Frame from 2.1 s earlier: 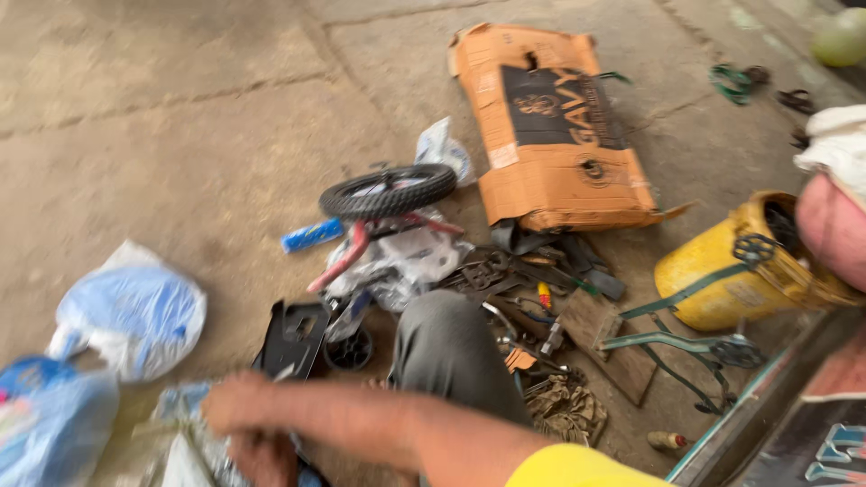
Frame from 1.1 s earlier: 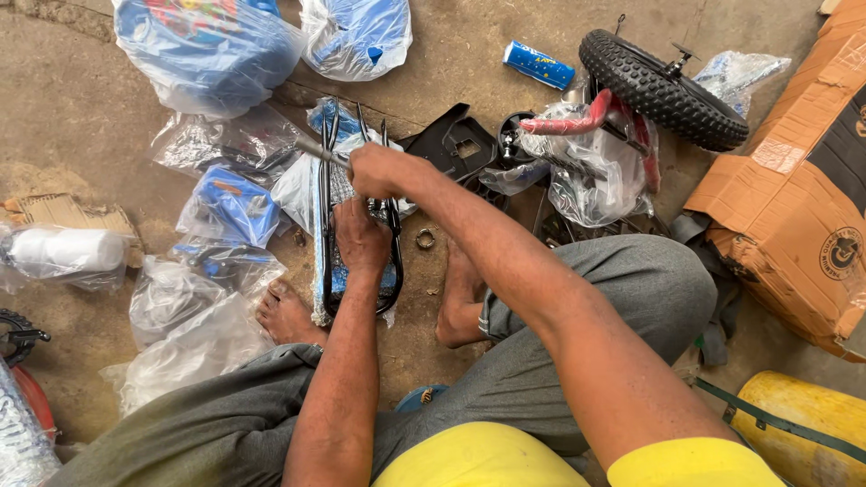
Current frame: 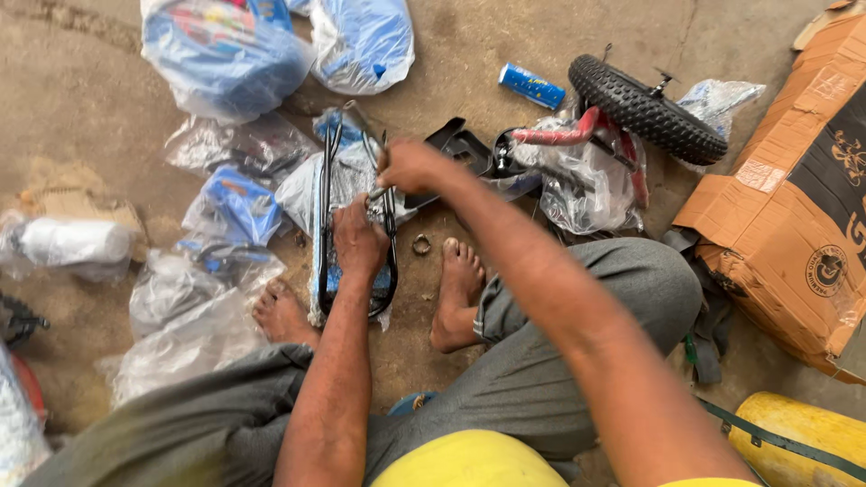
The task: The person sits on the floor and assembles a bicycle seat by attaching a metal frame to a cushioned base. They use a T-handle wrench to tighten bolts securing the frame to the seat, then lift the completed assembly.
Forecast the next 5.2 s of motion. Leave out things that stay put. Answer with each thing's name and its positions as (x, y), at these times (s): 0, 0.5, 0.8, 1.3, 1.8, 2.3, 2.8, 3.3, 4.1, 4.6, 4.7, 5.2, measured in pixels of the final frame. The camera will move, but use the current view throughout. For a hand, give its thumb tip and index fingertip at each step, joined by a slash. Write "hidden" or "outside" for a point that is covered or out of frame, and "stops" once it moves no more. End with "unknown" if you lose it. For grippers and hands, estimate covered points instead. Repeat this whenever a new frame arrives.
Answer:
blue bubble-wrapped bicycle seat with black metal frame: (352, 227) (353, 229) (354, 230) (355, 227) (356, 228) (351, 225) (364, 234) (362, 238) (367, 232) (363, 223) (361, 222) (338, 154)
metal T-handle wrench: (379, 156) (417, 176) (410, 171) (406, 187) (406, 174) (390, 170) (379, 175) (377, 183) (375, 175) (392, 177) (400, 152) (422, 213)
left hand: (370, 220)/(364, 192) (377, 234)/(371, 198) (371, 221)/(372, 196) (361, 209)/(364, 194) (364, 215)/(368, 199) (346, 195)/(349, 184) (352, 214)/(315, 203) (351, 217)/(326, 216) (351, 212)/(328, 212) (357, 208)/(314, 196) (357, 212)/(317, 203) (335, 164)/(292, 129)
right hand: (380, 182)/(388, 175) (399, 196)/(392, 198) (392, 193)/(382, 197) (398, 212)/(397, 210) (388, 201)/(390, 196) (382, 188)/(387, 175) (361, 199)/(357, 197) (372, 202)/(374, 200) (371, 205)/(368, 202) (364, 175)/(374, 169) (379, 165)/(384, 162) (400, 174)/(399, 182)

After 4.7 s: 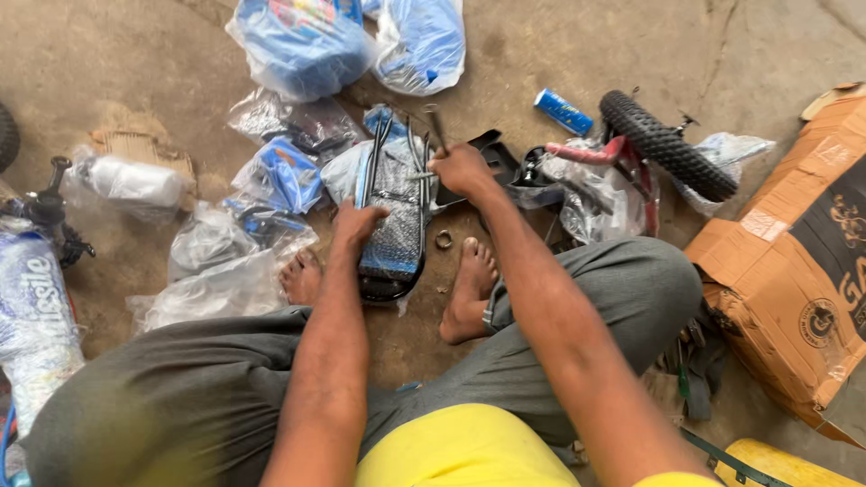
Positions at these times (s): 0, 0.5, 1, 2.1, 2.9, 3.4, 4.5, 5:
blue bubble-wrapped bicycle seat with black metal frame: (392, 214) (390, 144) (428, 33) (555, 92) (437, 92) (441, 47) (429, 182) outside
metal T-handle wrench: (444, 152) (453, 212) (446, 169) (699, 103) (519, 162) (441, 220) hidden hidden
left hand: (392, 203)/(354, 190) (387, 151)/(354, 115) (408, 60)/outside (567, 132)/(498, 4) (436, 102)/(374, 51) (440, 106)/(350, 13) (418, 236)/(370, 202) (410, 88)/(427, 95)
right hand: (421, 162)/(425, 161) (438, 173)/(434, 182) (432, 129)/(419, 142) (635, 83)/(607, 71) (497, 118)/(481, 141) (537, 87)/(489, 65) (472, 169)/(457, 173) outside

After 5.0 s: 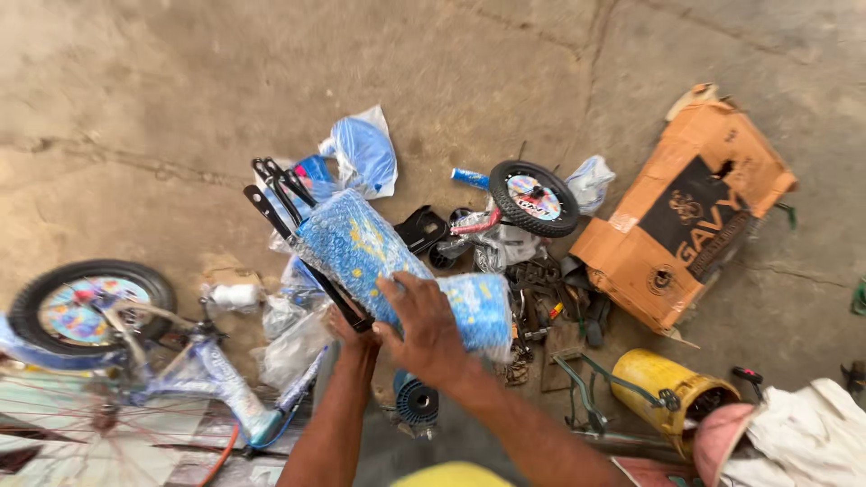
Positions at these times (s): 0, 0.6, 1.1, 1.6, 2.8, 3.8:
blue bubble-wrapped bicycle seat with black metal frame: (386, 271) (509, 209) (602, 124) outside outside outside
left hand: (360, 278)/(371, 260) (463, 193)/(485, 198) (533, 117)/(538, 132) outside outside outside
right hand: (375, 332)/(381, 277) (507, 294)/(591, 206) (610, 218)/(711, 119) outside outside outside

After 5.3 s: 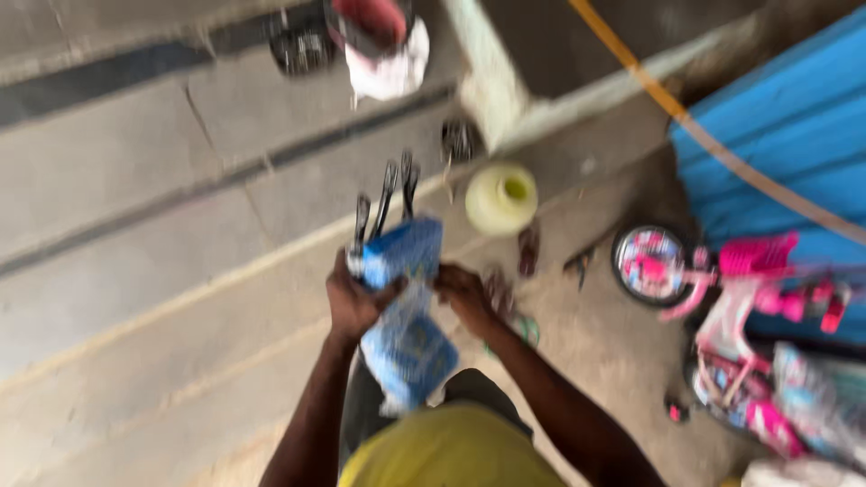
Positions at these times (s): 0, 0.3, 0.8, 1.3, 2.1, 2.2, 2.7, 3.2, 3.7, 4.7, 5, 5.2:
blue bubble-wrapped bicycle seat with black metal frame: (403, 308) (374, 246) (345, 198) (340, 190) (350, 203) (349, 202) (351, 179) (355, 150) (357, 152) (286, 250) (274, 319) (233, 448)
red and black plastic basket: (369, 19) (369, 19) (362, 12) (377, 87) (385, 163) stops
white cloth bag: (388, 68) (388, 68) (388, 68) (388, 68) (388, 68) (388, 68) (388, 68) (388, 68) (388, 68) (349, 108) (234, 254) (210, 358)
round steel padlock: hidden hidden hidden (385, 60) (385, 60) (385, 60) (385, 60) (400, 41) (427, 33) (434, 48) stops
bunch of keys: hidden hidden hidden (396, 44) (396, 44) (396, 44) (395, 44) (413, 13) outside (366, 42) hidden hidden
left hand: (401, 277)/(372, 249) (365, 219)/(340, 202) (340, 189)/(314, 186) (332, 184)/(308, 185) (346, 200)/(325, 197) (348, 200)/(326, 195) (347, 177)/(322, 177) (346, 149)/(324, 152) (345, 150)/(330, 149) (210, 282)/(211, 262) (173, 371)/(167, 348) outside
right hand: (432, 282)/(429, 268) (431, 194)/(423, 208) (383, 52)/(377, 71) (400, 105)/(398, 103) (419, 136)/(423, 142) (421, 124)/(427, 127) (387, 58)/(406, 47) (424, 26)/(421, 27) (464, 1)/outside (331, 99)/(331, 99) (272, 257)/(281, 268) (224, 371)/(245, 375)

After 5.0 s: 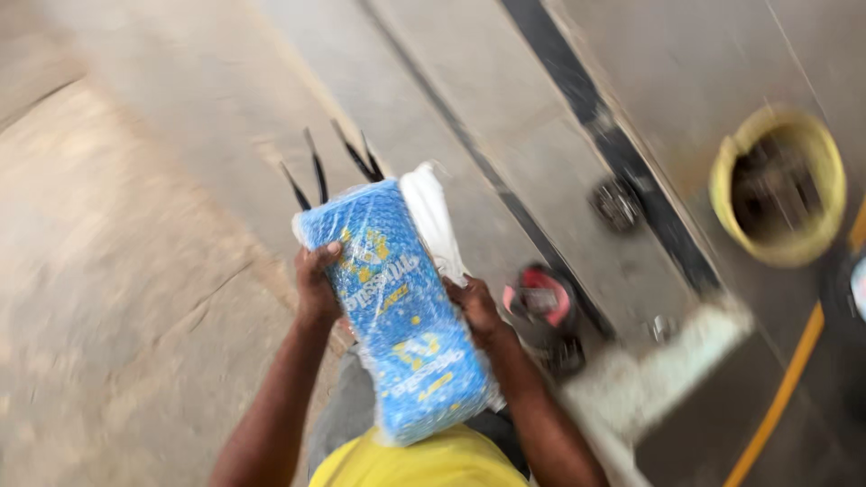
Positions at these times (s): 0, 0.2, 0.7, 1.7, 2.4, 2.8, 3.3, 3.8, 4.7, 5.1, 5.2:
blue bubble-wrapped bicycle seat with black metal frame: (390, 304) (267, 319) (36, 369) outside outside outside outside outside outside outside outside
white cloth bag: (433, 223) (320, 247) (54, 294) outside outside outside outside outside outside outside outside
left hand: (332, 247)/(346, 220) (156, 267)/(168, 238) outside outside outside outside outside outside outside outside outside
right hand: (445, 279)/(432, 279) (336, 283)/(328, 283) (84, 335)/(118, 330) outside outside outside outside outside outside outside outside

